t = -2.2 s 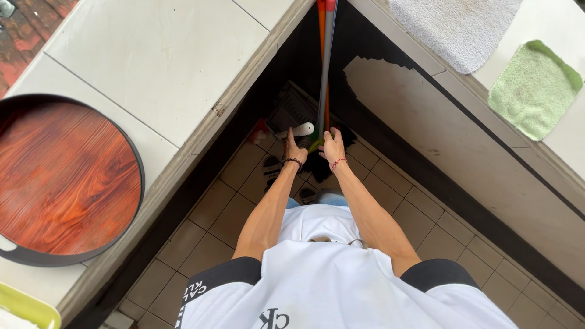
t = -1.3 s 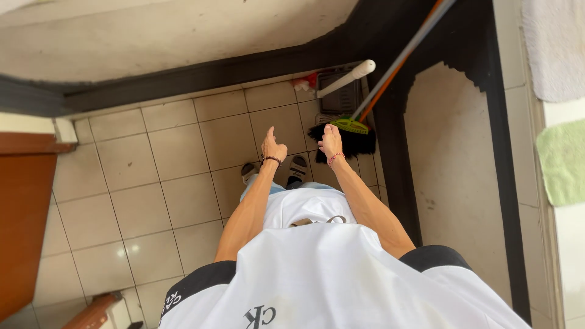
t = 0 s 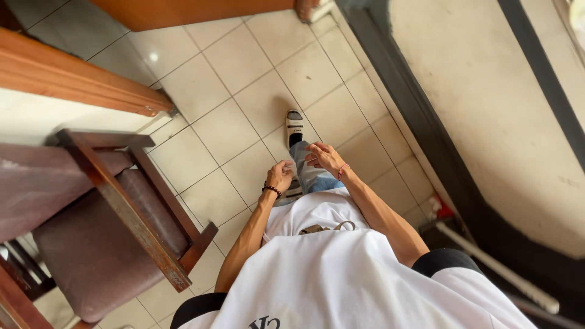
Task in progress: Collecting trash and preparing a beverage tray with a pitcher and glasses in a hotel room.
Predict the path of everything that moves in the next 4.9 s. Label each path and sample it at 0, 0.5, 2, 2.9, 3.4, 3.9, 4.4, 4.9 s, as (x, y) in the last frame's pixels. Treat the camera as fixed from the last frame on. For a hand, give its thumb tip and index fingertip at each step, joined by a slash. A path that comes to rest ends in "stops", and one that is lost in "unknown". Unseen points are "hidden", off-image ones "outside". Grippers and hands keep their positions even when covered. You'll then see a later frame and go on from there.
wooden door with metal handle: (192, 11) (192, 11) outside outside outside outside stops
left hand: (290, 171)/(291, 164) (246, 96)/(243, 90) outside outside outside outside outside outside
right hand: (312, 145)/(306, 148) (264, 57)/(261, 67) outside outside outside outside outside outside

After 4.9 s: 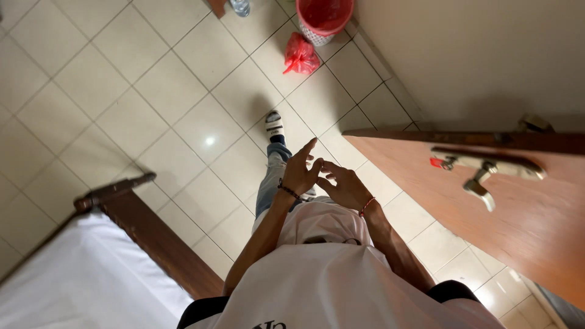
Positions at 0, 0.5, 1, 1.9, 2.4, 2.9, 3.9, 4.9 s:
tied red plastic trash bag: (300, 55) (300, 55) (300, 55) (300, 55) (298, 89) (312, 87) (393, 231) outside
left hand: (321, 160)/(315, 138) (296, 95)/(292, 87) (293, 97)/(290, 94) (289, 92)/(286, 91) (296, 101)/(294, 101) (304, 103)/(305, 98) (408, 218)/(408, 215) outside
right hand: (318, 182)/(318, 165) (293, 102)/(295, 97) (302, 93)/(300, 97) (299, 77)/(298, 79) (308, 87)/(302, 88) (322, 101)/(316, 98) (402, 249)/(405, 244) outside

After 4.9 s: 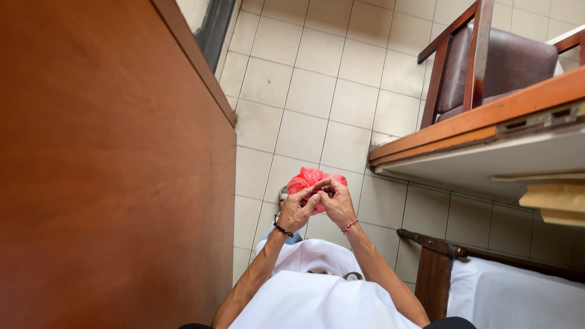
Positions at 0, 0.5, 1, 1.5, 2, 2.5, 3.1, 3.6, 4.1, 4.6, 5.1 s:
tied red plastic trash bag: (314, 186) (316, 131) (306, 93) (316, 41) (303, 2) outside outside outside outside outside outside
left hand: (318, 196)/(315, 186) (330, 126)/(322, 114) (329, 46)/(325, 44) outside outside outside outside outside outside outside outside
right hand: (320, 192)/(316, 188) (328, 118)/(324, 116) (328, 52)/(324, 50) outside outside outside outside outside outside outside outside

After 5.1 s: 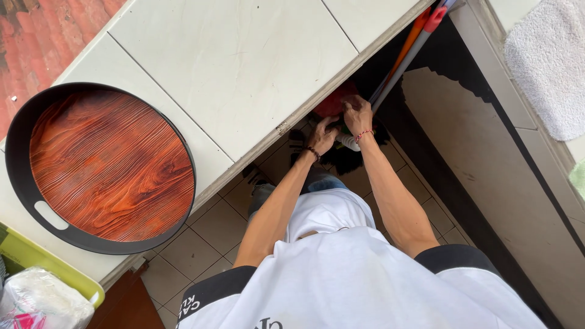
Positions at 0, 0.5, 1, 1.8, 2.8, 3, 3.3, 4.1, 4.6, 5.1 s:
round wood-grain tray with black rim: (102, 167) (102, 167) (102, 167) (102, 167) (102, 167) (104, 163) (114, 146) (98, 176) (93, 177) (93, 177)
left hand: (337, 129)/(338, 117) (301, 144)/(302, 145) (265, 159)/(264, 159) (210, 256)/(209, 253) (109, 264)/(88, 260) (99, 239)/(53, 253) (114, 221)/(63, 234) (122, 253)/(66, 274) outside outside
right hand: (347, 102)/(343, 98) (301, 139)/(293, 138) (267, 165)/(260, 163) (210, 249)/(213, 248) (160, 167)/(152, 158) (163, 134)/(147, 95) (160, 130)/(140, 91) (152, 146)/(125, 113) (115, 303)/(109, 302) outside

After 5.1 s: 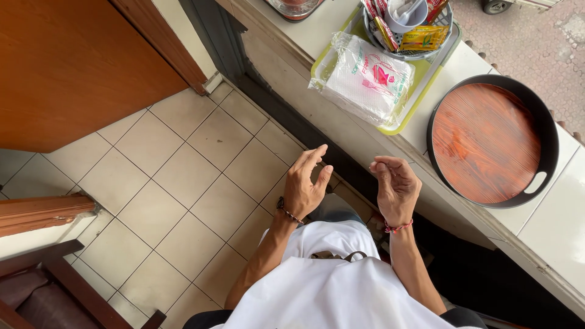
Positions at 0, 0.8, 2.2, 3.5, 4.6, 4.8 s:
glass pitcher with black lid and handle: (297, 6) (297, 6) outside (333, 5) (495, 172) (508, 163)
left hand: (330, 165)/(324, 144) (303, 86)/(300, 73) (300, 14)/outside outside (484, 194)/(515, 131) (489, 178)/(526, 126)
right hand: (380, 164)/(377, 159) (391, 84)/(386, 84) outside outside (538, 213)/(563, 212) (548, 198)/(568, 201)

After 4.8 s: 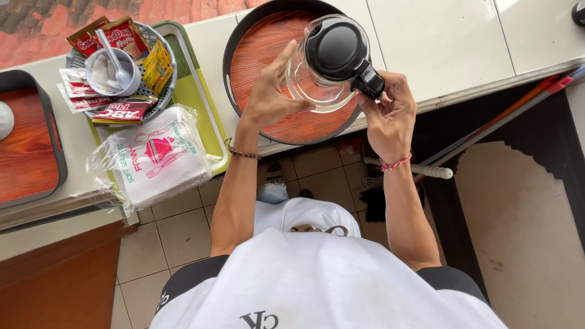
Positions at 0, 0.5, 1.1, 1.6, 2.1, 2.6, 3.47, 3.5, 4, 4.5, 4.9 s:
glass pitcher with black lid and handle: (327, 66) (341, 46) (343, 58) (339, 57) (343, 55) (343, 55) (343, 55) (343, 55) hidden hidden hidden
left hand: (316, 114)/(293, 41) (318, 77)/(319, 14) (315, 85)/(329, 23) (316, 86)/(319, 27) (297, 135)/(285, 102) (261, 199)/(244, 175) (69, 311)/(44, 294) (61, 315)/(35, 299) outside outside outside
right hand: (356, 92)/(370, 80) (355, 67)/(370, 63) (350, 84)/(366, 81) (349, 90)/(364, 81) (364, 143)/(372, 125) (301, 177)/(297, 170) (124, 264)/(117, 256) (116, 269)/(109, 259) (55, 263)/(48, 259) outside outside

